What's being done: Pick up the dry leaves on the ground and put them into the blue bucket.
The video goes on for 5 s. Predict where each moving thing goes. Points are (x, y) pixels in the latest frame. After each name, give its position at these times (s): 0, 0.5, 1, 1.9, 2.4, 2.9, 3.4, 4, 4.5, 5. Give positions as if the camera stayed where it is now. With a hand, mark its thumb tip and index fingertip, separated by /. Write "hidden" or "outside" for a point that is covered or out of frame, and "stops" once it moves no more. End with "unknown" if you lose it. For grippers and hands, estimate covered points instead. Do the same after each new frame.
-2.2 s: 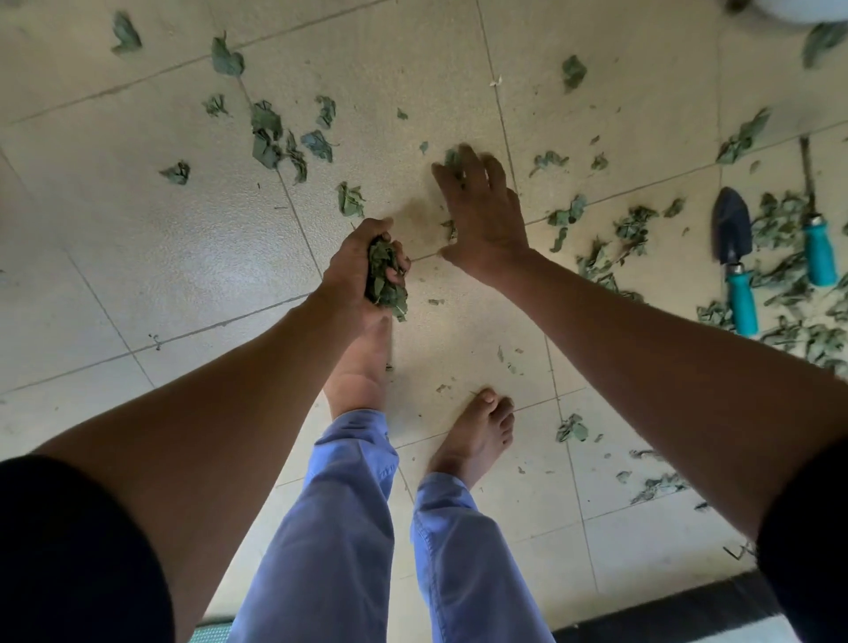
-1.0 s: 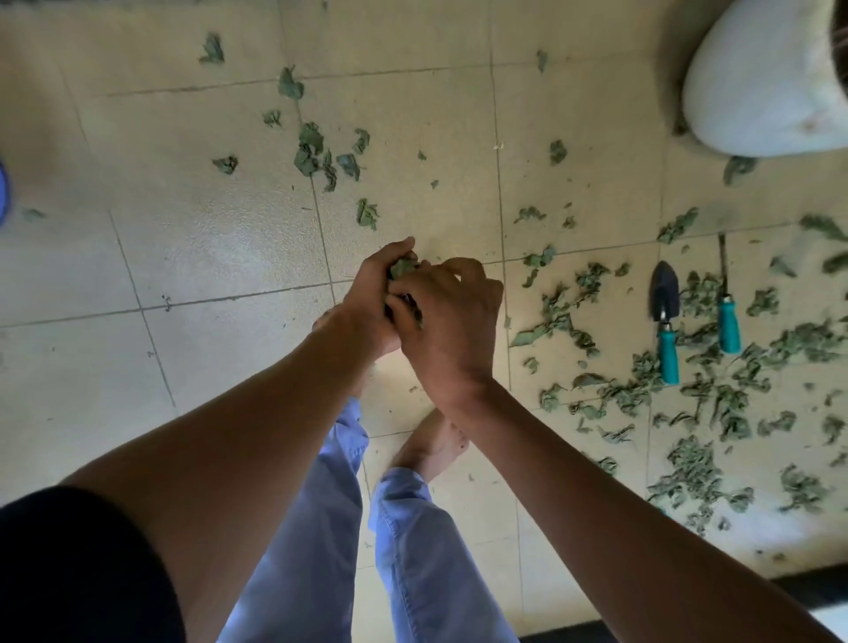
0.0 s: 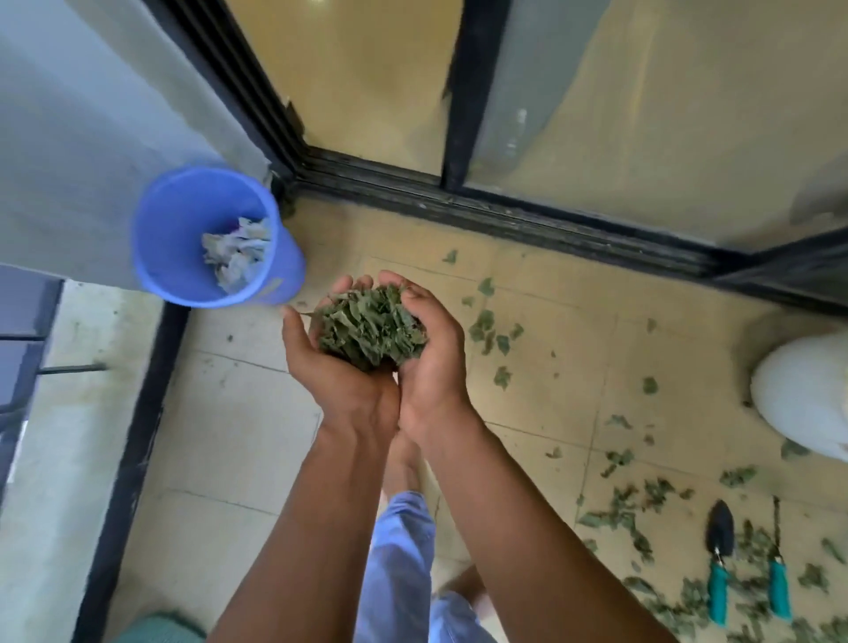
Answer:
handful of dry leaves: (370, 326) (163, 252) (165, 225) hidden hidden hidden hidden hidden hidden hidden
handful of dry leaves: hidden hidden hidden hidden hidden (482, 377) (479, 385) (469, 390) (465, 403) (452, 393)
dry green leaf: (504, 343) (504, 343) (502, 343) (500, 343) (496, 378) hidden hidden hidden hidden hidden
small curled dry leaf: (515, 331) (515, 331) (515, 331) (515, 331) (515, 331) (515, 331) (507, 354) hidden hidden hidden
left hand: (301, 308)/(354, 285) (104, 257)/(152, 231) (119, 246)/(156, 240) (468, 395)/(476, 398) (459, 374)/(480, 377) (475, 362)/(491, 366) (471, 373)/(489, 374) (463, 378)/(475, 379) (460, 393)/(475, 395) (448, 383)/(459, 384)
right hand: (399, 302)/(377, 286) (172, 204)/(165, 210) (192, 219)/(185, 225) (503, 354)/(501, 337) (494, 375)/(490, 373) (522, 341)/(521, 328) (509, 355)/(505, 353) (509, 384)/(502, 366) (499, 380)/(493, 377) (486, 362)/(484, 351)

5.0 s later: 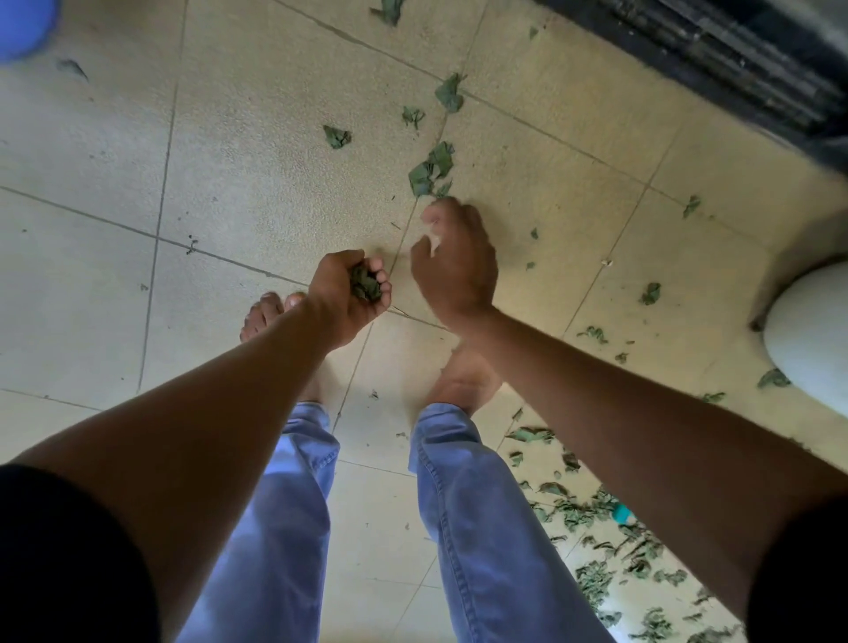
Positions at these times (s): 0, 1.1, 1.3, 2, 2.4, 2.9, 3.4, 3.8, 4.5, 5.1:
handful of dry leaves: (366, 282) (342, 247) (339, 254) (356, 253) (353, 247) (339, 225) (339, 215) (347, 210) (335, 212) (309, 223)
dry green leaf: (421, 179) (421, 179) (421, 179) (421, 179) (401, 183) hidden hidden hidden hidden hidden
small shriveled leaf: (413, 117) (413, 117) (413, 117) (413, 117) (413, 117) (413, 117) (393, 138) hidden hidden hidden
broad dry leaf: (450, 93) (450, 93) (450, 93) (450, 93) (450, 93) (450, 93) (450, 93) (450, 93) (366, 155) hidden
left hand: (363, 264)/(378, 271) (334, 220)/(353, 225) (333, 230)/(350, 235) (351, 225)/(371, 232) (338, 221)/(370, 226) (325, 201)/(349, 203) (325, 191)/(350, 192) (337, 187)/(360, 186) (323, 195)/(348, 190) (298, 201)/(322, 199)
right hand: (427, 241)/(426, 220) (426, 204)/(419, 176) (436, 205)/(430, 186) (435, 185)/(428, 156) (404, 189)/(402, 182) (414, 150)/(407, 116) (405, 141)/(398, 133) (394, 156)/(381, 143) (360, 160)/(355, 147) (341, 144)/(330, 121)

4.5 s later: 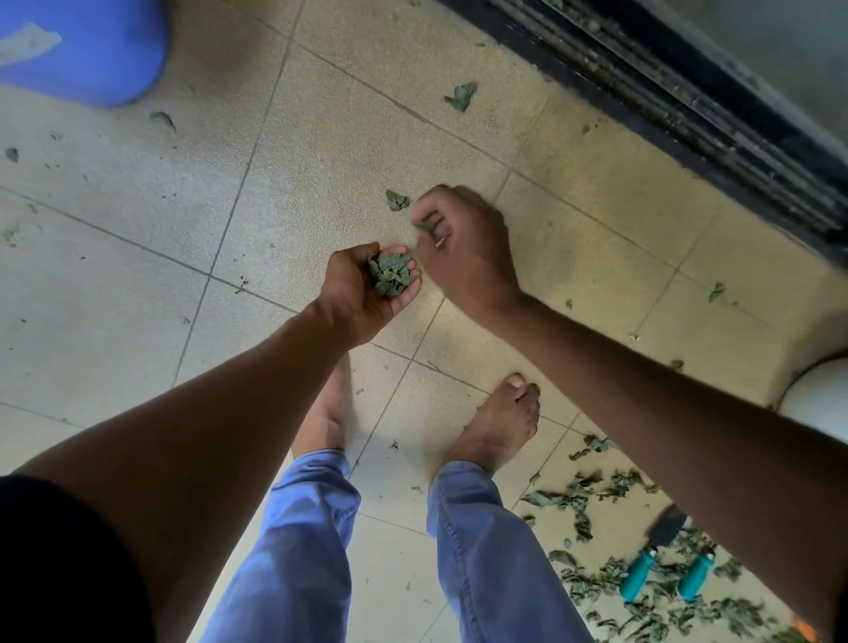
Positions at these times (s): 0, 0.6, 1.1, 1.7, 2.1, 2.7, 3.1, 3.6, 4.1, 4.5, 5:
handful of dry leaves: (391, 273) (363, 279) (351, 278) (353, 262) (341, 286) (423, 447) (444, 511) (426, 462) (419, 467) (443, 515) (486, 598)
crumpled dry leaf: (398, 200) (397, 201) (359, 264) hidden hidden hidden hidden hidden hidden hidden hidden
folded dry leaf: (461, 97) (461, 97) (461, 97) (448, 134) (365, 246) hidden hidden hidden hidden hidden hidden
small leaf fragment: hidden hidden hidden hidden hidden hidden (540, 454) (540, 454) (478, 476) hidden hidden
left hand: (380, 255)/(407, 255) (355, 258)/(380, 260) (355, 256)/(382, 253) (346, 238)/(369, 241) (338, 262)/(369, 263) (435, 409)/(464, 439) (448, 473)/(471, 513) (433, 443)/(447, 463) (425, 449)/(441, 470) (459, 489)/(461, 503) (502, 577)/(509, 618)
right hand: (425, 230)/(422, 219) (401, 210)/(394, 188) (370, 267)/(359, 261) (468, 135)/(454, 117) (368, 259)/(356, 245) (525, 536)/(526, 517) (514, 529)/(517, 511) (461, 448)/(487, 433) (477, 462)/(472, 455) (429, 538)/(437, 530) (476, 620)/(492, 614)

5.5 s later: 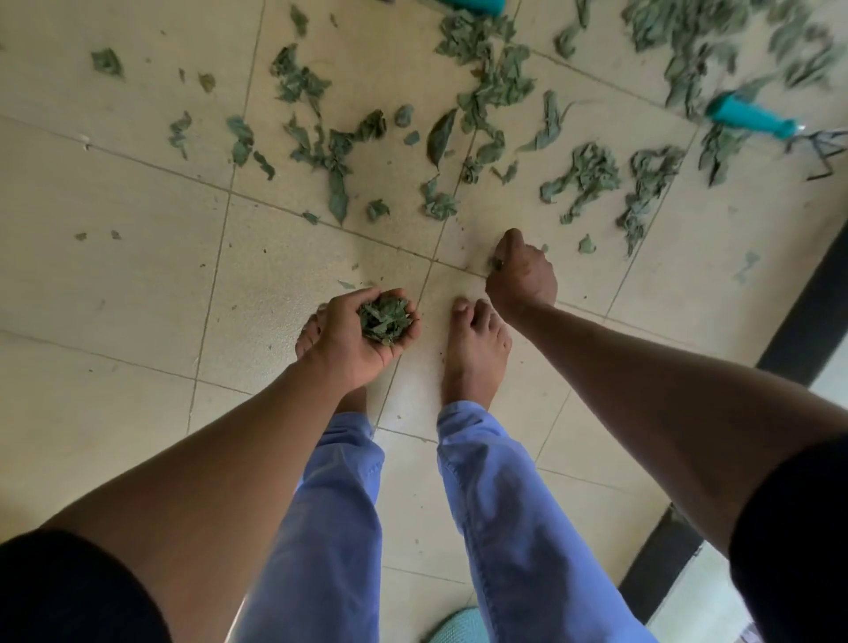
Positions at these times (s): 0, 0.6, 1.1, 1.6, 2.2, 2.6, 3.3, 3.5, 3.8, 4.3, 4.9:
handful of dry leaves: (384, 318) (425, 278) (417, 280) (462, 272) (477, 266) (498, 255) (500, 255) (506, 248) (485, 244) (449, 257) (438, 251)
small dry leaf: hidden (522, 240) (497, 258) hidden hidden hidden hidden hidden hidden hidden hidden
small dry leaf: (587, 245) (587, 245) (587, 245) (587, 245) (532, 242) hidden hidden hidden hidden hidden hidden
small shriveled leaf: (505, 172) (505, 172) (505, 172) (505, 172) (505, 172) (505, 172) (505, 172) (505, 172) (505, 172) (505, 172) (500, 199)
left hand: (384, 292)/(407, 297) (427, 251)/(448, 260) (418, 254)/(439, 265) (465, 245)/(486, 257) (482, 238)/(504, 249) (504, 228)/(529, 237) (505, 227)/(529, 238) (515, 225)/(542, 236) (491, 215)/(517, 225) (457, 228)/(475, 241) (445, 222)/(468, 234)
right hand: (509, 276)/(504, 256) (466, 262)/(459, 255) (496, 272)/(503, 256) (536, 252)/(537, 239) (541, 243)/(535, 232) (584, 226)/(589, 217) (558, 241)/(566, 246) (515, 267)/(526, 261) (551, 209)/(556, 205) (517, 202)/(513, 203) (515, 208)/(502, 200)

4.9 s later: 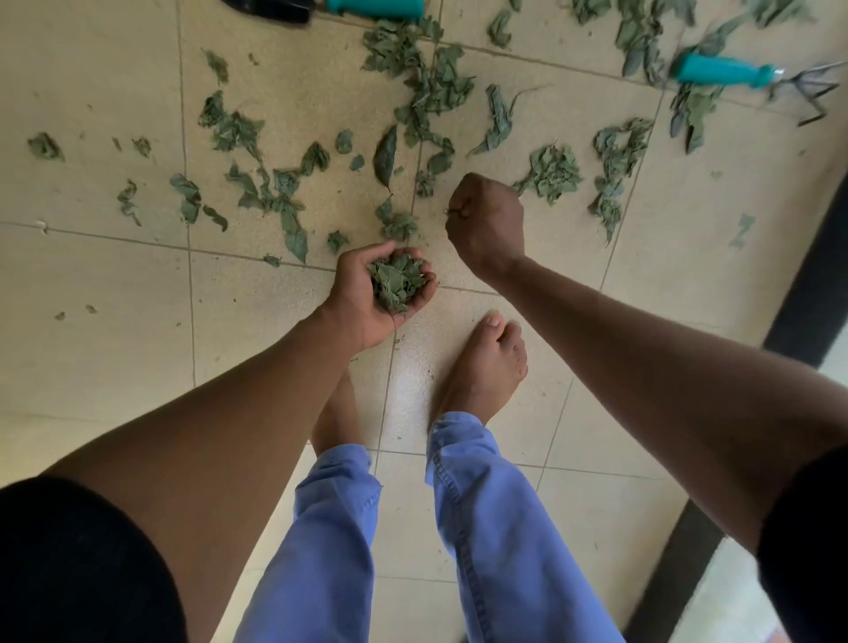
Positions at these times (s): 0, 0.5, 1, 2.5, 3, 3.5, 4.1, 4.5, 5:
handful of dry leaves: (396, 281) (371, 285) (325, 303) (228, 339) (272, 338) (250, 319) (248, 266) (242, 258) (243, 277)
curled dry leaf: (435, 167) (435, 167) (409, 162) hidden hidden hidden hidden hidden hidden
curled dark leaf: (314, 158) (314, 158) (314, 158) (314, 158) (314, 158) (314, 158) (314, 158) (314, 158) (340, 175)
left hand: (399, 249)/(422, 259) (372, 248)/(394, 252) (327, 269)/(339, 277) (219, 300)/(224, 309) (266, 306)/(274, 312) (242, 294)/(249, 300) (250, 249)/(260, 249) (230, 229)/(226, 228) (228, 244)/(232, 247)
right hand: (473, 219)/(458, 212) (399, 236)/(392, 225) (416, 182)/(401, 164) (329, 268)/(305, 242) (374, 231)/(368, 218) (342, 234)/(332, 228) (262, 292)/(262, 296) (276, 194)/(275, 162) (348, 162)/(333, 173)

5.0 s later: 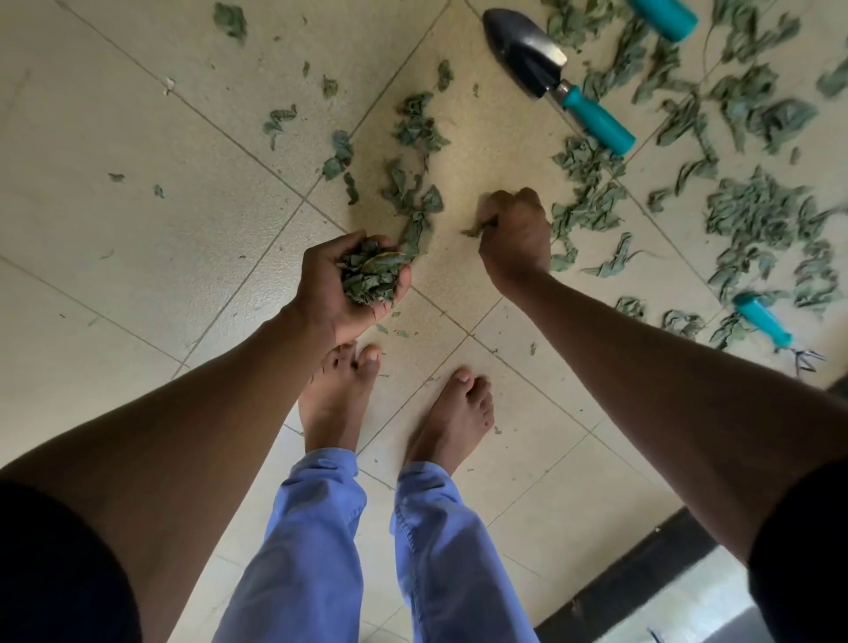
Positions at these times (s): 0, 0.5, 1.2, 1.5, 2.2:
handful of dry leaves: (371, 272) (362, 275) (343, 274) (331, 298) (329, 291)
long dry leaf: (413, 235) (413, 235) (413, 235) (421, 261) (357, 288)
left hand: (375, 235)/(383, 243) (370, 245)/(387, 253) (345, 236)/(356, 245) (332, 260)/(338, 269) (333, 258)/(342, 268)
right hand: (505, 225)/(484, 223) (396, 298)/(374, 288) (454, 237)/(426, 214) (433, 263)/(414, 253) (355, 294)/(349, 290)

